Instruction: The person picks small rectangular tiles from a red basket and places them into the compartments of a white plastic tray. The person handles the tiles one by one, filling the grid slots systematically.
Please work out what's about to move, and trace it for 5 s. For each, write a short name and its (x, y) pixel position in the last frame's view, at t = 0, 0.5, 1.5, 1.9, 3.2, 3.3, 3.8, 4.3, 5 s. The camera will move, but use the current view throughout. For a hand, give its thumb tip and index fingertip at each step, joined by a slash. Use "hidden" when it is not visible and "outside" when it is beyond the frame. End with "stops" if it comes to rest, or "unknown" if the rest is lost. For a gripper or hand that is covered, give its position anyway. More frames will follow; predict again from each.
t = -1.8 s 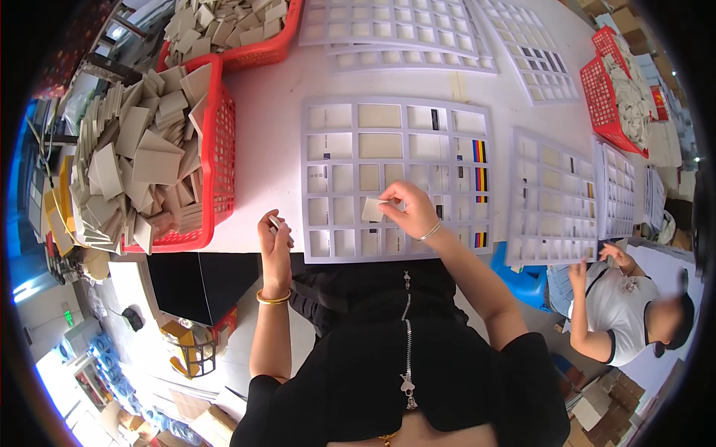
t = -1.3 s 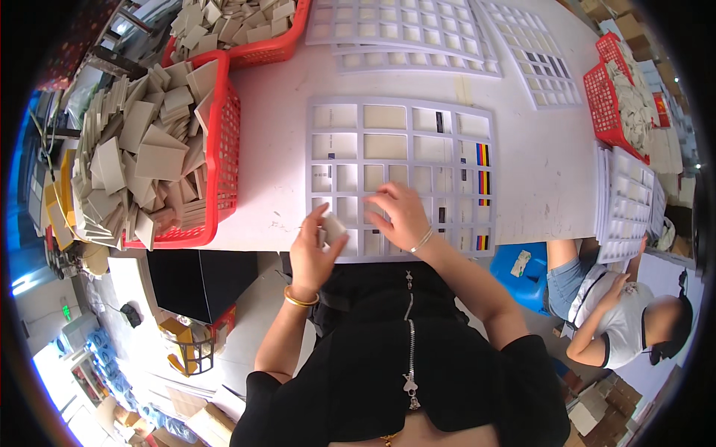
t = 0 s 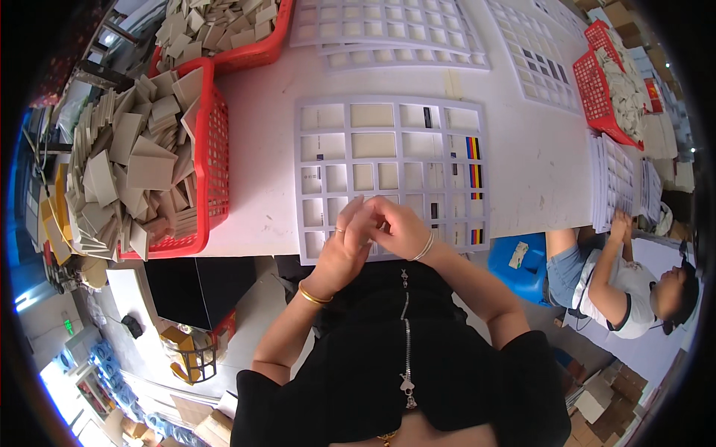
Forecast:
white grid tray with colored marks: (392, 177) (392, 177) (393, 156) (395, 155) (494, 121) (496, 120) (502, 129) (547, 189) (547, 189)
small beige tile: hidden (367, 240) (374, 220) (376, 224) (528, 149) (525, 145) (569, 150) (566, 145) (509, 74)
left hand: (366, 248)/(360, 209) (330, 268)/(310, 221) (340, 247)/(318, 204) (341, 247)/(318, 205) (435, 161)/(411, 131) (437, 159)/(408, 123) (421, 140)/(395, 99) (470, 167)/(465, 153) (318, 74)/(301, 61)
right hand: (370, 231)/(368, 211) (372, 240)/(368, 231) (380, 213)/(384, 209) (391, 219)/(395, 219) (516, 171)/(523, 168) (508, 169)/(515, 166) (540, 170)/(547, 170) (538, 170)/(545, 171) (491, 108)/(495, 105)

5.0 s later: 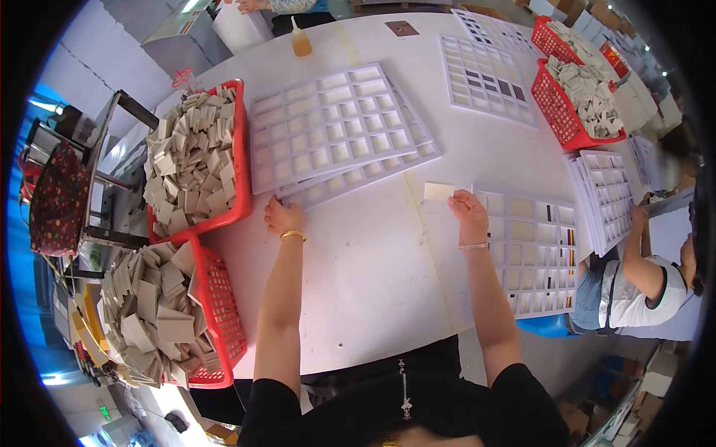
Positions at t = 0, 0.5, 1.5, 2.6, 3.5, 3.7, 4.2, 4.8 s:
white grid tray: (330, 125) (343, 171) (344, 280) (350, 280) (374, 273) (371, 274) (367, 279) (367, 279)
white grid tray: (358, 177) (369, 239) (371, 360) (376, 364) stops
small beige tile: (439, 192) (505, 210) (322, 280) (335, 291) stops
left hand: (292, 206)/(275, 196) (293, 272)/(280, 250) (304, 369)/(278, 356) (294, 351)/(277, 339) (316, 347)/(297, 335) (313, 353)/(296, 341) (185, 312)/(157, 299) (323, 344)/(302, 327)
right hand: (450, 201)/(454, 195) (513, 223)/(517, 218) (335, 271)/(337, 264) (349, 259)/(343, 243) (464, 275)/(475, 255) (463, 277)/(474, 255) (451, 276)/(465, 248) (352, 337)/(345, 317)

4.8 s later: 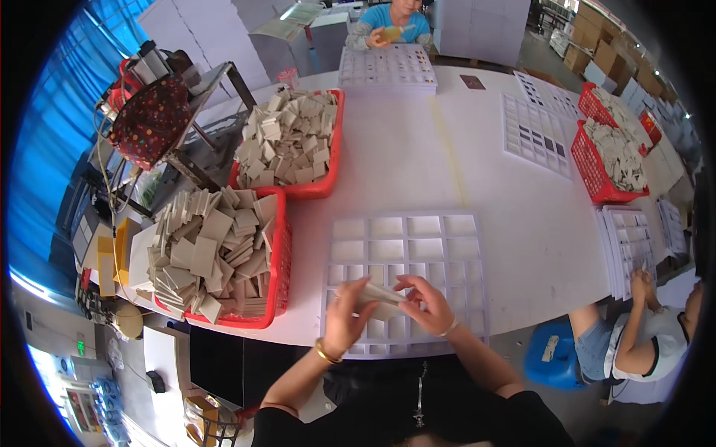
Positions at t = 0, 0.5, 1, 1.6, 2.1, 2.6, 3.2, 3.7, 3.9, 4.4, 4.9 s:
large beige tile: (378, 302) (401, 295) (386, 251) (388, 250) (409, 248) stops
large beige tile: (383, 294) (431, 274) (457, 245) (390, 225) (388, 230) (408, 229) (412, 224) stops
stack of small beige tiles: hidden hidden hidden hidden hidden hidden hidden hidden hidden (273, 156) (390, 315)
left hand: (375, 304)/(366, 278) (388, 292)/(381, 274) (374, 248)/(373, 240) (365, 266)/(375, 255) (345, 258)/(328, 247) (359, 250)/(346, 246) (319, 167)/(318, 150) (314, 165)/(314, 164) (315, 166)/(314, 165) (290, 149)/(279, 149) (407, 316)/(403, 307)
right hand: (402, 303)/(400, 285) (444, 279)/(443, 279) (469, 250)/(468, 248) (402, 219)/(399, 215) (402, 233)/(397, 232) (421, 240)/(415, 235) (462, 262)/(466, 244) (505, 283)/(511, 272) (509, 286)/(514, 275) (496, 276)/(501, 265) (426, 298)/(431, 291)

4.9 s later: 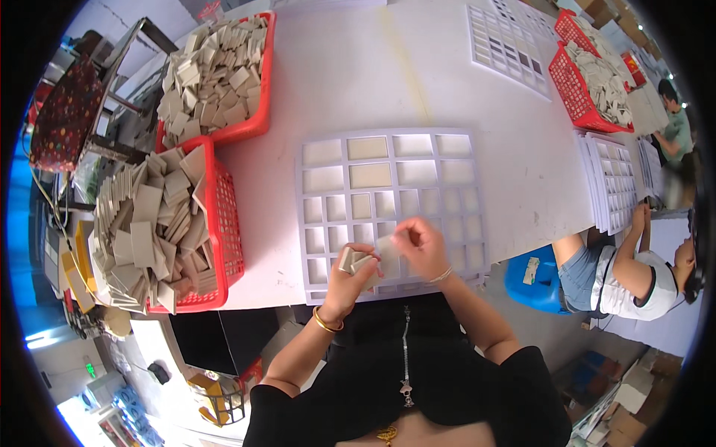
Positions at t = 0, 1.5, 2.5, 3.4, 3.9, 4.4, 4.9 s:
white grid tray: (392, 207) (392, 207) (392, 207) (392, 207) (392, 207) (396, 215) (521, 185)
stack of small beige tiles: (356, 261) (342, 283) (340, 286) (286, 276) (293, 266) (283, 269) (442, 242)
small beige tile: (387, 248) (385, 205) stops
left hand: (375, 262)/(370, 250) (337, 272)/(346, 263) (339, 276)/(345, 277) (292, 266)/(299, 262) (300, 260)/(298, 248) (295, 265)/(295, 251) (449, 249)/(448, 223)
right hand: (396, 236)/(400, 227) (378, 225)/(376, 217) (402, 225)/(399, 216) (384, 251)/(378, 234) (459, 224)/(477, 202) (489, 225)/(494, 218) (599, 200)/(608, 198)

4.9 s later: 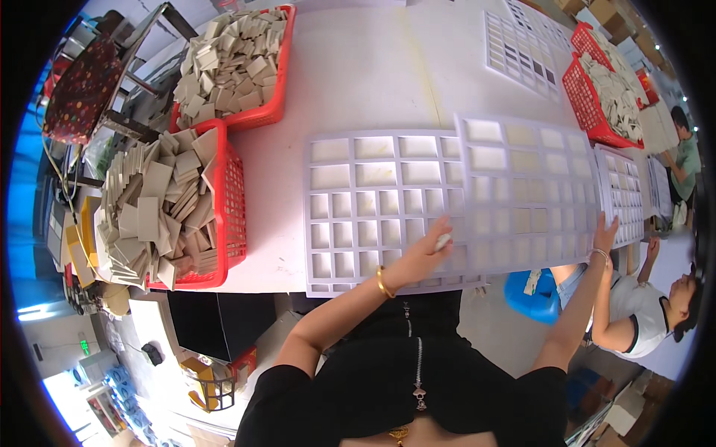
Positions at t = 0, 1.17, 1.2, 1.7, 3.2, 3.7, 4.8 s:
white grid tray: (526, 192) (617, 195) (617, 195) (617, 195) hidden hidden hidden
large beige tile: hidden (142, 225) (142, 225) (166, 237) (382, 175) (381, 172) (376, 177)
large beige tile: hidden hidden hidden (168, 239) (452, 170) (435, 145) (373, 151)
left hand: (449, 248)/(451, 222) (162, 236)/(136, 221) (161, 240)/(131, 224) (152, 246)/(142, 243) (364, 170)/(369, 165) (361, 172)/(378, 157) (362, 204)/(367, 194)
right hand: (603, 214)/(613, 212) (477, 203)/(478, 190) (472, 206)/(472, 192) (437, 222)/(435, 211) (468, 171)/(467, 164) (451, 156)/(452, 146) (392, 142)/(382, 141)

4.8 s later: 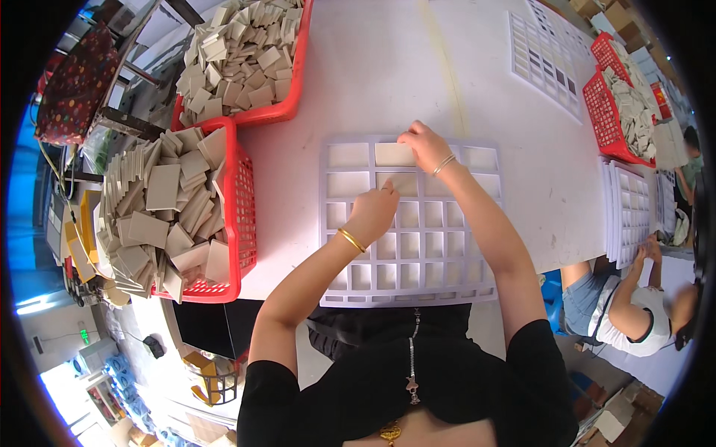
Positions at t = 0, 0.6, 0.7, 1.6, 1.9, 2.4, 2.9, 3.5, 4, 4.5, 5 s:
small beige tile: hidden hidden hidden hidden hidden (362, 132) (382, 215) stops
small beige tile: hidden hidden hidden hidden hidden (372, 134) (420, 208) (413, 210) stops
small beige tile: hidden hidden hidden hidden hidden (349, 126) hidden hidden hidden (388, 211) (393, 234)
left hand: (380, 211)/(385, 200) (357, 149)/(363, 146) (312, 106)/(314, 103) (260, 89)/(249, 71) (244, 80)/(240, 69) (366, 120)/(363, 117) (382, 207)/(380, 203) (380, 205)/(381, 199) (371, 214)/(374, 213) (387, 220)/(386, 202) (369, 193)/(360, 180)
right hand: (414, 145)/(403, 144) (400, 167)/(394, 164) (397, 170)/(394, 166) (396, 175)/(393, 166) (395, 175)/(391, 165) (387, 157)/(388, 143) (416, 202)/(418, 193) (416, 204)/(415, 194) (414, 209)/(409, 202) (397, 229)/(394, 217) (402, 235)/(405, 225)

